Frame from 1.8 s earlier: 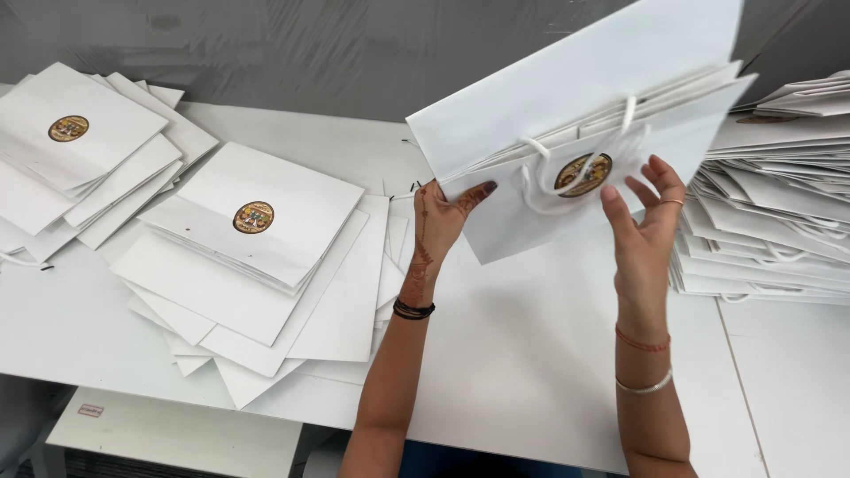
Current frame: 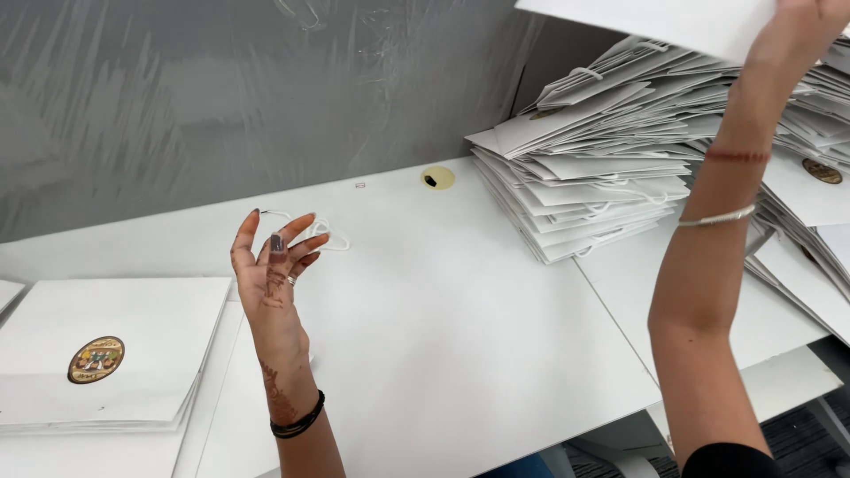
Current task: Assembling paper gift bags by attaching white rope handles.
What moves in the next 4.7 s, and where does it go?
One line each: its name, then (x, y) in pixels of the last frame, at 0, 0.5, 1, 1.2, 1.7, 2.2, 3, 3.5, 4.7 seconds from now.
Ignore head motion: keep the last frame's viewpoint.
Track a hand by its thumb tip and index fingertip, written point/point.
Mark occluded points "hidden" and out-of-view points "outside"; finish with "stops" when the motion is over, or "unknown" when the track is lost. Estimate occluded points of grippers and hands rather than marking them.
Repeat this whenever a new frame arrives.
white paper gift bag with logo and rope handles: (671, 21) (686, 46) hidden hidden hidden hidden (545, 104) hidden hidden
white paper gift bag with round logo: (106, 352) (106, 352) (106, 352) (106, 352) (96, 333) (112, 329) (422, 353) (439, 347) (435, 354)
left hand: (269, 241)/(257, 213) (298, 236)/(267, 207) (320, 230)/(301, 208) (333, 258)/(328, 259) (174, 357)/(107, 383) (147, 370)/(137, 388) (372, 327)/(372, 314) (405, 342)/(391, 314) (408, 331)/(390, 317)
right hand: outside outside (530, 90)/(542, 56) (422, 269)/(400, 223) (397, 373)/(373, 351) (402, 373)/(379, 350) (461, 304)/(455, 261) (459, 293)/(461, 295) (326, 241)/(329, 236)

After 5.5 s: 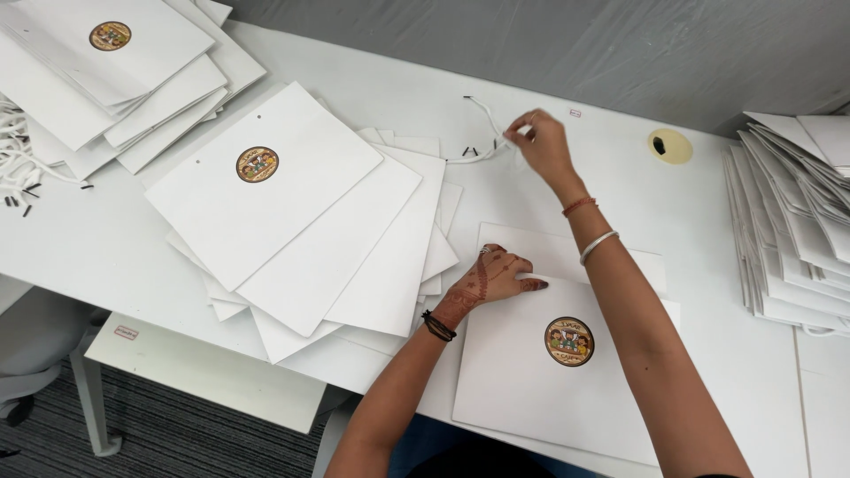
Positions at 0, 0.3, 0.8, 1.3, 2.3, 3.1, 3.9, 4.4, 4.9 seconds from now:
white rope handle with black tips: (502, 141) (541, 79) (682, 179) (579, 350) (568, 362) stops
left hand: (546, 288)/(526, 274) (545, 285)/(525, 272) (533, 306)/(521, 269) (536, 307)/(521, 274) (540, 298)/(527, 275) (537, 291)/(527, 275) (532, 284)/(526, 274) stops
right hand: (508, 132)/(512, 130) (565, 60)/(563, 66) (733, 103)/(737, 110) (560, 291)/(557, 283) (548, 280)/(544, 266) (546, 274)/(540, 277) stops

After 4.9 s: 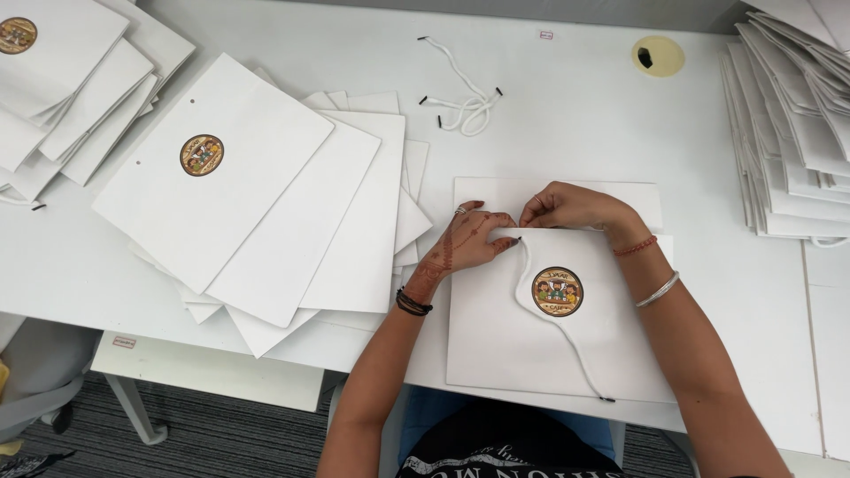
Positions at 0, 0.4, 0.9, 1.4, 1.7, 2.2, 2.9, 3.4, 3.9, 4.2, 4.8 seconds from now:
white rope handle with black tips: (552, 323) (552, 323) (550, 318) (532, 307) (528, 318) (697, 351) (584, 311) (568, 303) (576, 306) (576, 307) (569, 308)
left hand: (514, 244)/(510, 230) (514, 242)/(510, 233) (513, 243)/(509, 232) (511, 243)/(506, 233) (511, 240)/(507, 224) (506, 235)/(502, 224) (546, 225)/(533, 223) (577, 245)/(568, 229) (576, 239)/(574, 232) (580, 242)/(576, 233) (593, 237)/(582, 242)
right hand: (529, 230)/(523, 234) (530, 231)/(523, 235) (529, 220)/(525, 219) (525, 309)/(541, 308) (540, 371)/(550, 372) (827, 438)/(806, 409) (644, 269)/(639, 260) (609, 241)/(607, 230) (602, 244)/(607, 240) stops

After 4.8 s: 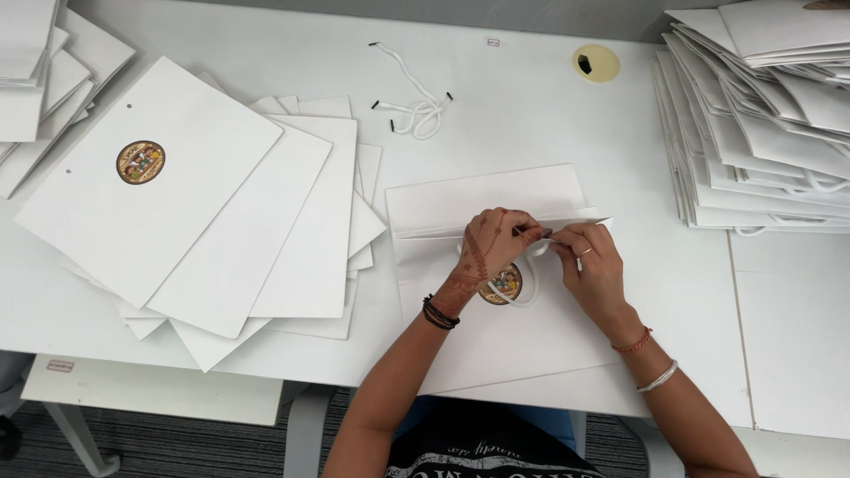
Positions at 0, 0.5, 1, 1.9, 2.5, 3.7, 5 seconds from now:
white paper gift bag with round logo: (505, 281) (506, 288) (506, 294) (562, 124) (610, 203) (479, 299) (569, 208)
white rope handle with black tips: (526, 300) (529, 307) (532, 299) (530, 213) (568, 282) hidden (532, 295)
white rope handle with black tips: (425, 123) (425, 123) (425, 123) hidden hidden (426, 127) outside
left hand: (547, 230)/(538, 235) (536, 226)/(538, 228) (534, 240)/(536, 226) (466, 128)/(464, 115) (497, 205)/(500, 193) (381, 242)/(385, 240) (452, 203)/(451, 199)
right hand: (557, 242)/(558, 235) (551, 246)/(553, 232) (575, 239)/(567, 237) (635, 174)/(645, 195) (659, 252)/(674, 285) (451, 138)/(436, 129) outside

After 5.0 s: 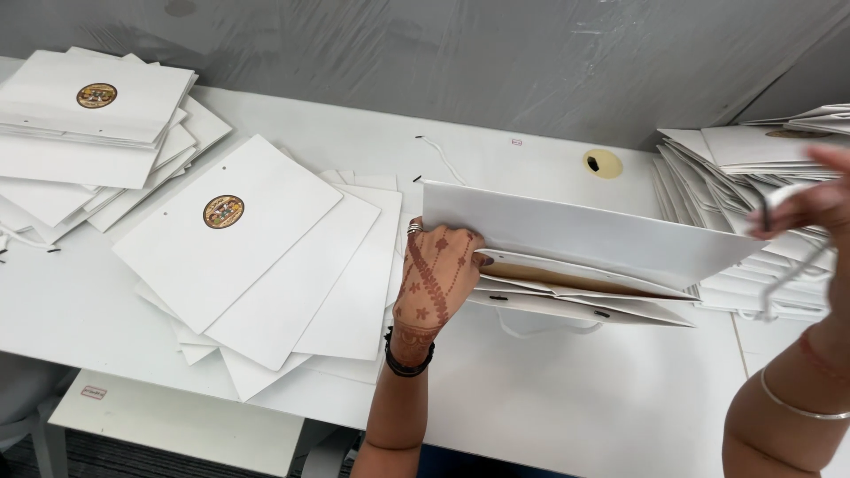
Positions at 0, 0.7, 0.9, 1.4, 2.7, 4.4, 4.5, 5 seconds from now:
white paper gift bag with round logo: (578, 259) (576, 233) (576, 230) (575, 230) (571, 221) (548, 224) (550, 223) (550, 231)
white rope handle with black tips: (547, 333) (538, 329) (536, 327) (533, 322) (558, 317) (538, 305) (540, 303) (534, 313)
white rope handle with black tips: (790, 272) (664, 271) (666, 278) (662, 276) (547, 262) (663, 249) (629, 287) (561, 301)
left hand: (480, 250)/(479, 248) (480, 246)/(480, 248) (478, 245)/(480, 248) (479, 246)/(488, 242) (501, 256)/(490, 256) (473, 242)/(470, 247) (476, 241)/(471, 245) (481, 246)/(466, 245)
right hand: (806, 188)/(785, 156) (520, 264)/(516, 257) (525, 262)/(515, 257) (522, 260)/(513, 257) (528, 241)/(516, 236) (810, 291)/(807, 292) (786, 301)/(785, 302) (611, 246)/(610, 234)

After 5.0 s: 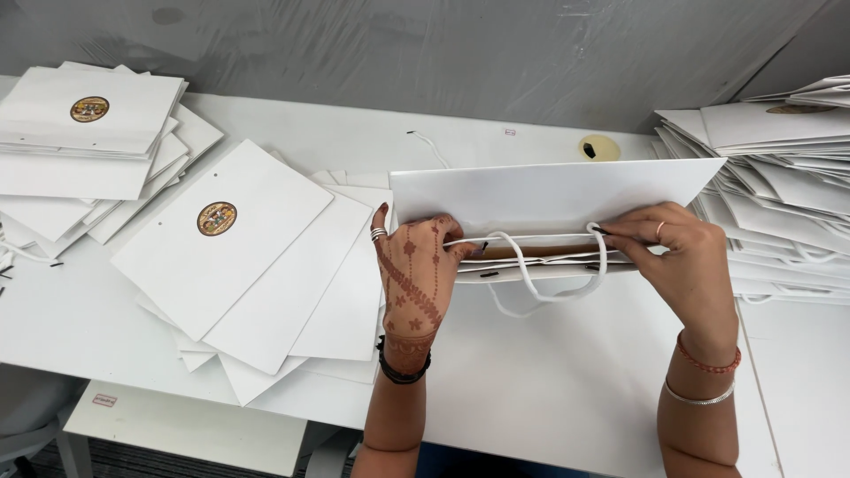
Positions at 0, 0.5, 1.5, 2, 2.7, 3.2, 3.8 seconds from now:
white paper gift bag with round logo: (545, 223) (536, 221) (515, 231) (518, 238) (513, 237) (512, 235) (511, 245)
white rope handle with black tips: (531, 308) (563, 297) (548, 318) (550, 313) (551, 313) (550, 309) (547, 319)
white rope handle with black tips: (558, 295) (588, 276) (563, 286) (570, 287) (577, 287) (568, 279) (567, 286)
left hand: (475, 242)/(460, 241) (561, 252)/(557, 243) (542, 263)/(556, 254) (555, 267)/(551, 260) (555, 265)/(552, 265) (552, 269)/(553, 270) (549, 271)/(548, 271)
right hand: (609, 236)/(607, 224) (600, 245)/(595, 232) (577, 261)/(576, 252) (588, 259)/(574, 250) (597, 266)/(557, 247) (581, 258)/(576, 251) (576, 261)/(571, 252)

